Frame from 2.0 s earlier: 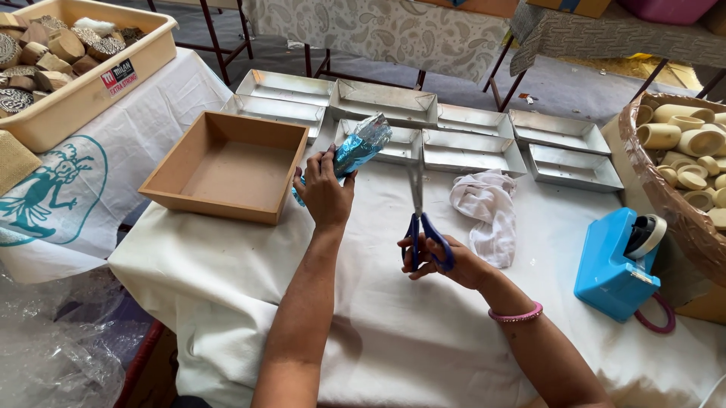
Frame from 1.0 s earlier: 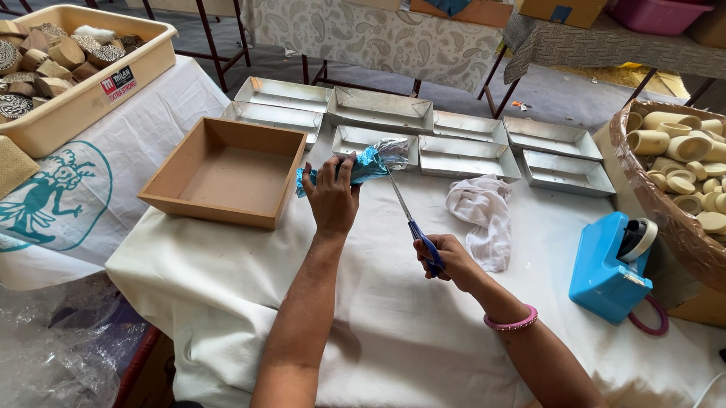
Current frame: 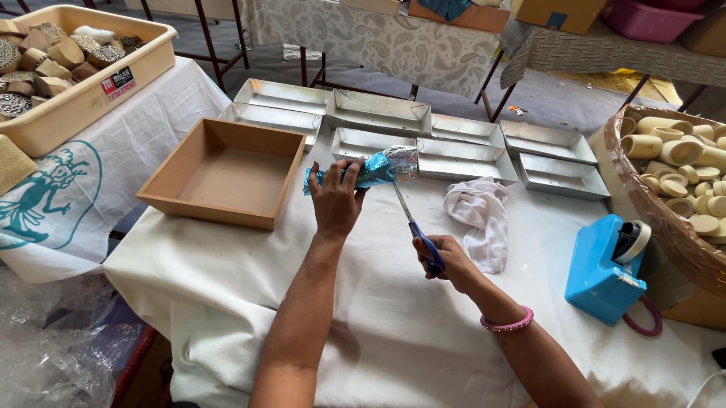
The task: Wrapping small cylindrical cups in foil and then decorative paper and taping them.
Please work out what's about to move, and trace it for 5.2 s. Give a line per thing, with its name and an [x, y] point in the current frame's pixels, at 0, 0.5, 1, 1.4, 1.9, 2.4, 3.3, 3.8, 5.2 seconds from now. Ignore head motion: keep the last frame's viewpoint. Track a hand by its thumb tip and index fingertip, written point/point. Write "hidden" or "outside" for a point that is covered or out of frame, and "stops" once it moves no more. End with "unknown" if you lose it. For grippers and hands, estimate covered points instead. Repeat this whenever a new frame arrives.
left hand: [368, 185]/[360, 159] [373, 188]/[365, 161] [377, 191]/[364, 163] [375, 189]/[359, 160] [372, 186]/[353, 159] [372, 189]/[355, 160] [385, 198]/[354, 161] [378, 190]/[352, 167] [381, 198]/[363, 168]

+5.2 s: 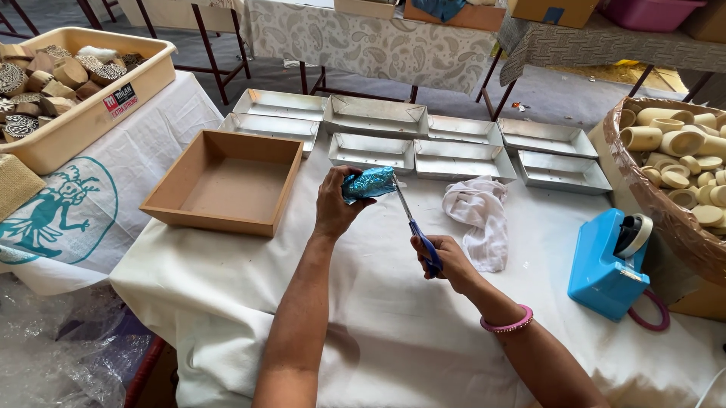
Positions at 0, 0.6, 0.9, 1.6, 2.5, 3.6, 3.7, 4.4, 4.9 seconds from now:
cup wrapped in shiny blue foil paper: [368, 184] [371, 186] [366, 179] [353, 173] [377, 202] [392, 191] [391, 193] [396, 199] [395, 200]
blue-handled scissors: [413, 224] [414, 225] [414, 223] [419, 216] [531, 218] stops
left hand: [378, 200]/[359, 171] [383, 202]/[364, 173] [377, 195]/[355, 169] [366, 186]/[345, 164] [381, 195]/[371, 176] [399, 205]/[388, 180] [401, 207]/[389, 180] [401, 209]/[394, 190] [384, 194]/[396, 188]
right hand: [415, 236]/[423, 259] [417, 237]/[421, 259] [417, 236]/[422, 257] [411, 239]/[419, 248] [532, 206]/[537, 201] [400, 201]/[413, 178] [404, 197]/[417, 178] stops

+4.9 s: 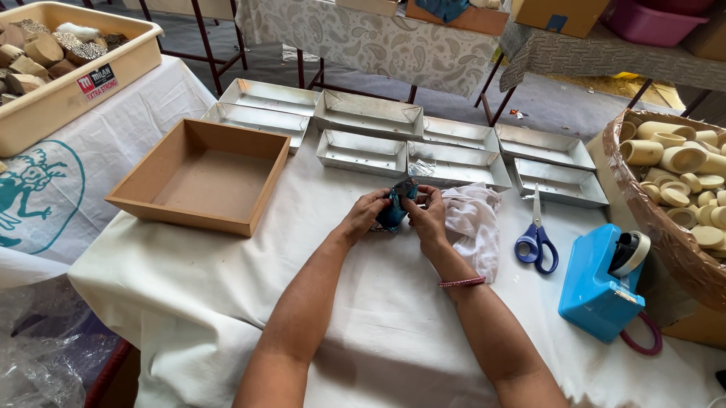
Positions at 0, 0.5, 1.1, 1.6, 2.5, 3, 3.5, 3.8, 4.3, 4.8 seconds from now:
left hand: [385, 198]/[397, 193] [389, 198]/[395, 196] [386, 194]/[393, 194] [384, 202]/[398, 195] [398, 217]/[390, 187] [402, 217]/[393, 191] [402, 221]/[398, 198] [395, 205]/[393, 195] [392, 201]/[391, 197] [396, 193]/[393, 202]
right hand: [403, 199]/[416, 188] [401, 201]/[412, 190] [401, 207]/[412, 196] [391, 216]/[401, 209] [399, 213]/[425, 171] [403, 207]/[426, 171] [404, 203]/[427, 178] [425, 187]/[422, 180] [407, 203]/[418, 180] [400, 205]/[415, 183]

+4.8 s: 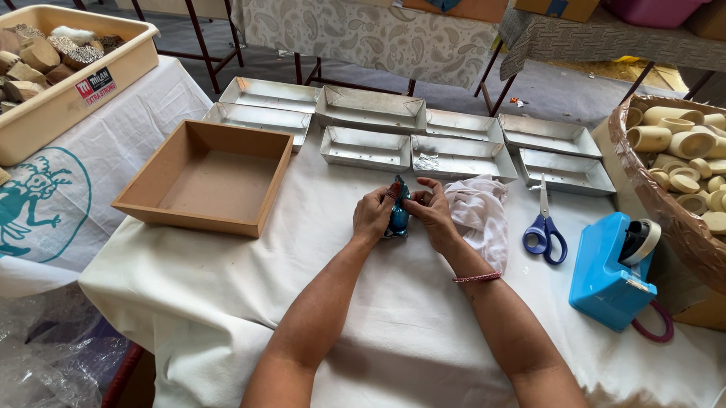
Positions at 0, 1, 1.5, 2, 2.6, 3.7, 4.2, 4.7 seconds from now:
left hand: [400, 190]/[397, 199] [396, 207]/[389, 183] [396, 206]/[391, 179] [397, 206]/[403, 196] [398, 206]/[400, 196] [396, 207]/[402, 202] [397, 210]/[403, 206] [403, 207]/[411, 205]
right hand: [404, 202]/[418, 180] [410, 195]/[411, 182] [411, 201]/[407, 197] [406, 204]/[406, 199] [404, 203]/[404, 198] [407, 215]/[406, 204] [410, 215]/[410, 209] [639, 248]/[639, 252]

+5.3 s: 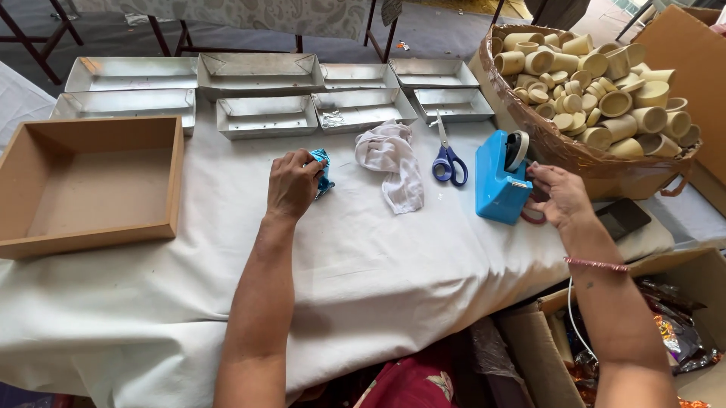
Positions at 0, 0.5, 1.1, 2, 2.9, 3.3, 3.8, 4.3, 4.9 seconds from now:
cup wrapped in shiny blue foil paper: [320, 172] [317, 173] [317, 170] [319, 173] [319, 167] [315, 166] [320, 163] [319, 162] [323, 158]
left hand: [321, 172]/[322, 167] [318, 174]/[320, 167] [322, 173]/[322, 166] [321, 177]/[305, 128] [325, 175]/[317, 157] [327, 171]/[307, 146] [322, 180]/[307, 147] [306, 174]/[299, 146] [307, 170]/[301, 145]
right hand: [536, 169]/[533, 168] [502, 220]/[510, 221] [329, 148]/[326, 152] [327, 157]/[327, 132] [331, 172]/[327, 153] [336, 162]/[338, 147] [340, 159]/[337, 143] [316, 176]/[334, 153] [323, 176]/[328, 167]

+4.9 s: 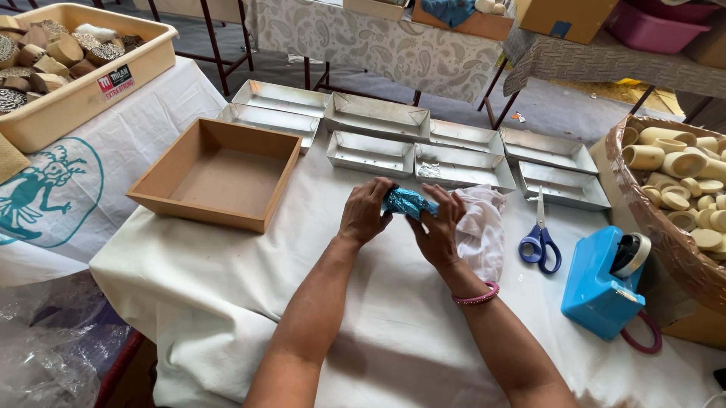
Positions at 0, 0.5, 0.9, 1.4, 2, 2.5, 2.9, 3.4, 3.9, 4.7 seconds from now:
cup wrapped in shiny blue foil paper: [408, 204] [405, 198] [399, 206] [402, 203] [398, 212] stops
left hand: [390, 211]/[393, 187] [404, 225]/[401, 196] [406, 230]/[400, 198] [407, 227]/[397, 195] [405, 226]/[400, 208] [402, 226]/[400, 208] [402, 224]/[396, 208] [406, 222]/[404, 209] stops
right hand: [403, 220]/[411, 214] [403, 223]/[398, 210] [396, 221]/[395, 215] [403, 223]/[404, 213] [404, 222]/[413, 208] [403, 220]/[408, 211] [401, 220]/[404, 214] [401, 221]/[404, 209] [404, 219]/[406, 210] [405, 219]/[410, 205]

